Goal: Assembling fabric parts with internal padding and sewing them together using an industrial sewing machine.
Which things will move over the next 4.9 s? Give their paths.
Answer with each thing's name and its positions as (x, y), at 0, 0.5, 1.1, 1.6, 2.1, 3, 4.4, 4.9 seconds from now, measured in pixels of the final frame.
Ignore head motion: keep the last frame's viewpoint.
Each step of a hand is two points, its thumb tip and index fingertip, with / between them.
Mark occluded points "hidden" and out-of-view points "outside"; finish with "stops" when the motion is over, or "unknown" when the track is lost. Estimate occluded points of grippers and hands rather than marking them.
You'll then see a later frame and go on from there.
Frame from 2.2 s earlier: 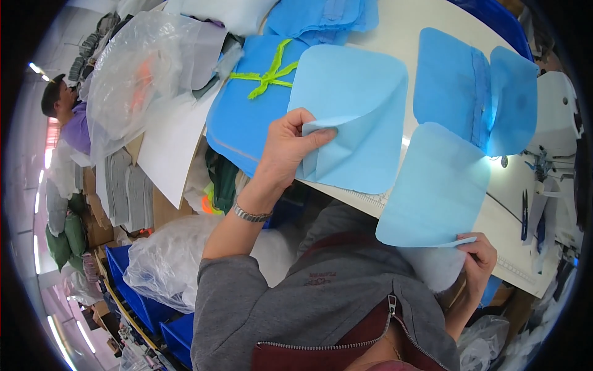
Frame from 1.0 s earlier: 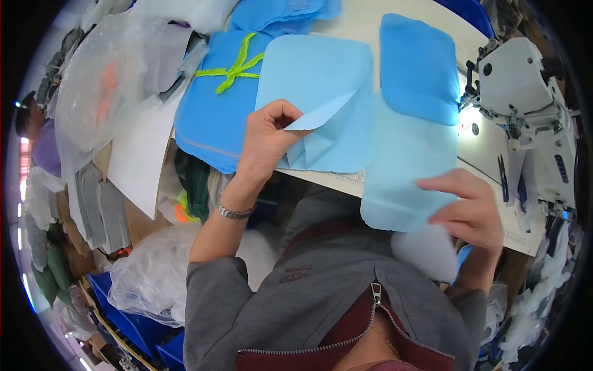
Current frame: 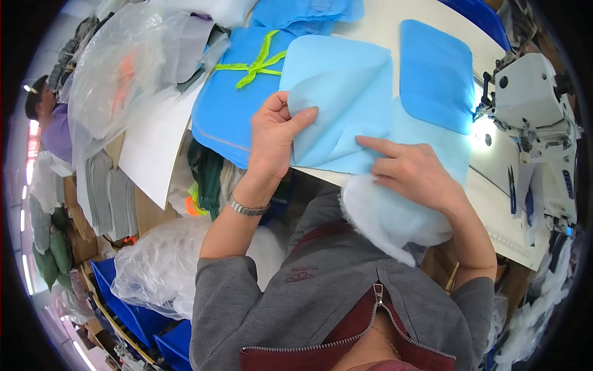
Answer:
stack of light blue fabric pieces: (337, 104) (339, 102) (338, 102) (335, 103) (337, 103) (333, 102) (319, 85) (280, 88)
white padding piece: (387, 218) (402, 211) (403, 205) (409, 210) (396, 209) (394, 211) (392, 216) (400, 207)
left hand: (314, 111)/(304, 97) (316, 105)/(315, 103) (317, 108)/(317, 107) (342, 167)/(355, 152) (337, 182)/(348, 166) (279, 187)/(282, 173) (273, 107)/(270, 75) (300, 23)/(316, 32)
right hand: (383, 180)/(390, 175) (394, 166)/(398, 161) (395, 161)/(397, 155) (411, 174)/(416, 168) (404, 195)/(412, 191) (400, 191)/(413, 185) (396, 184)/(404, 179) (408, 181)/(413, 175)

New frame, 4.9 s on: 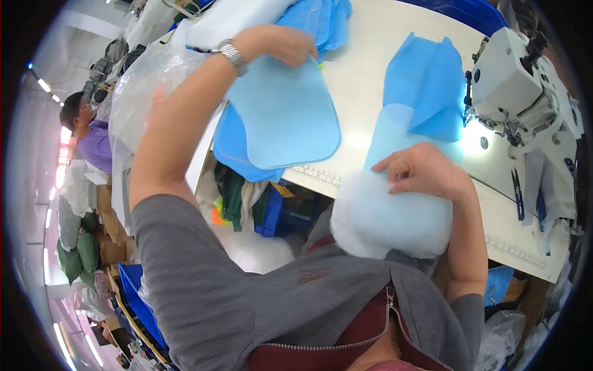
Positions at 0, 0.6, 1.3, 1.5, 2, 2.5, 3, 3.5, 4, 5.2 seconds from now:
light blue fabric piece: (408, 167) (408, 167) (417, 189) (411, 191) (407, 205) (414, 204) (419, 219) (423, 241) (412, 241) (343, 153)
stack of light blue fabric pieces: (285, 113) (317, 125) (320, 118) stops
white padding piece: (389, 216) (387, 219) (424, 271) (444, 279) (454, 275) (456, 270) (453, 272) (444, 265) (448, 269) (450, 262)
left hand: (295, 56)/(311, 61) (350, 79)/(369, 80) (364, 226)/(388, 218) (361, 224)/(382, 222) (357, 243)/(368, 245) (358, 230)/(374, 229) (356, 205)/(364, 197) (402, 243)/(414, 237) (408, 217)/(420, 207) (307, 107)/(306, 106)
right hand: (396, 191)/(402, 185) (400, 205)/(407, 199) (449, 308)/(452, 300) (461, 314)/(465, 305) (466, 305)/(472, 297) (471, 296)/(475, 289) (469, 298)/(473, 289) (470, 276)/(477, 269) (472, 278)/(478, 271) (480, 266)/(484, 261)

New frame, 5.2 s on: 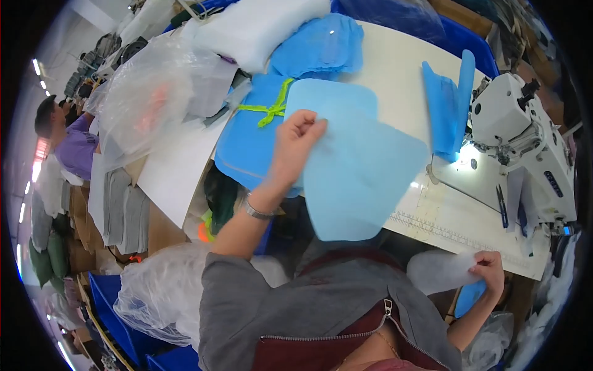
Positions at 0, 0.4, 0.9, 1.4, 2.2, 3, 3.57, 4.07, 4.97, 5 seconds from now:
light blue fabric piece: (357, 172) (325, 148) (330, 141) (331, 140) (330, 132) (338, 154) (328, 136) stops
left hand: (325, 125)/(323, 124) (291, 109)/(286, 97) (330, 203)/(335, 188) (335, 206)/(336, 196) (317, 167)/(310, 151) (340, 214)/(355, 203) (347, 189)/(355, 175) (336, 185)/(335, 169) (339, 200)/(345, 191) (339, 201)/(345, 191)

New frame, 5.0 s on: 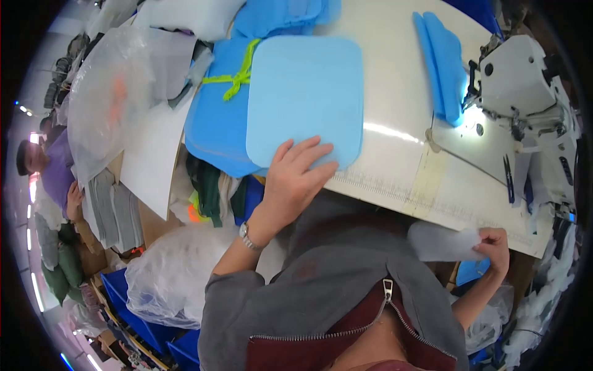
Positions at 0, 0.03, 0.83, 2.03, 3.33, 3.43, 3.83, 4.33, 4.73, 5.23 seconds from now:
light blue fabric piece: (306, 102) (306, 103) (307, 100) (340, 152) (374, 248) (375, 228) (360, 268) (412, 258) (415, 190) (422, 203)
white padding piece: (445, 242) (444, 243) (443, 243) (459, 222) (441, 167) (444, 177) (428, 172) (444, 156) (453, 142) (459, 178)
left hand: (325, 172)/(332, 162) (325, 172)/(332, 162) (332, 175)/(337, 165) (322, 105)/(319, 103) (403, 238)/(397, 231) (402, 209)/(397, 202) (326, 262)/(328, 257) (428, 219)/(424, 212) (438, 150)/(432, 143) (434, 167)/(434, 153)
right hand: (475, 248)/(479, 244) (475, 248)/(478, 244) (472, 249)/(476, 244) (460, 187)/(458, 172) (454, 121)/(456, 109) (452, 128)/(455, 116) (455, 135)/(455, 121) (459, 151)/(457, 136) (454, 173)/(453, 161) (441, 191)/(452, 158)

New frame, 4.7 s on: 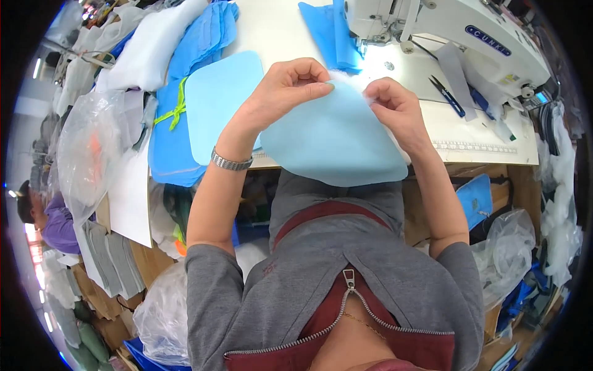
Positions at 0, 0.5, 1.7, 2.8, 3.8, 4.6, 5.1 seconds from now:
light blue fabric piece: (334, 137) (338, 141) (310, 169) (308, 162) (303, 160) (330, 188) (370, 175)
stack of light blue fabric pieces: (222, 102) (222, 102) (229, 108) (214, 102) (138, 214) (131, 204) (131, 204)
white padding piece: (350, 82) (362, 103) (269, 136) (275, 118) (288, 109) (325, 145) (347, 148)
left hand: (329, 91)/(325, 89) (322, 101)/(320, 92) (199, 109)/(197, 112) (186, 119)/(185, 103) (117, 222)/(108, 213) (325, 168)/(321, 150) (337, 89)/(334, 72)
right hand: (368, 108)/(360, 97) (355, 124)/(353, 93) (289, 140)/(287, 135) (293, 128)/(291, 123) (304, 123)/(303, 114) (355, 150)/(353, 139) (390, 150)/(387, 140)

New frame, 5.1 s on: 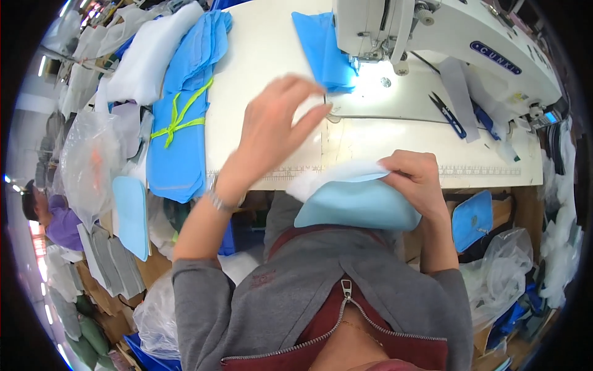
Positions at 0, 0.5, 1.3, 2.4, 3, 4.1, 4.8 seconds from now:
light blue fabric piece: (357, 204) (372, 186) (374, 195) (384, 188) (317, 234) (280, 154) (281, 156)
white padding piece: (334, 175) (375, 151) (382, 161) (372, 151) (294, 187) (336, 166) (340, 195)
darker blue fabric panel with pocket: (324, 51) (322, 55) (312, 48) (274, 135) (274, 135) (274, 135) hidden
left hand: (324, 114)/(320, 95) (289, 68)/(290, 58) (322, 85)/(326, 78) (370, 168)/(371, 157) (233, 206)/(237, 192) (306, 100)/(309, 96) (308, 90)/(308, 88)
right hand: (380, 178)/(377, 167) (402, 169)/(405, 163) (408, 172)/(408, 165) (400, 175)/(401, 161) (376, 233)/(359, 183) (341, 174)/(322, 151) (338, 167)/(317, 156)

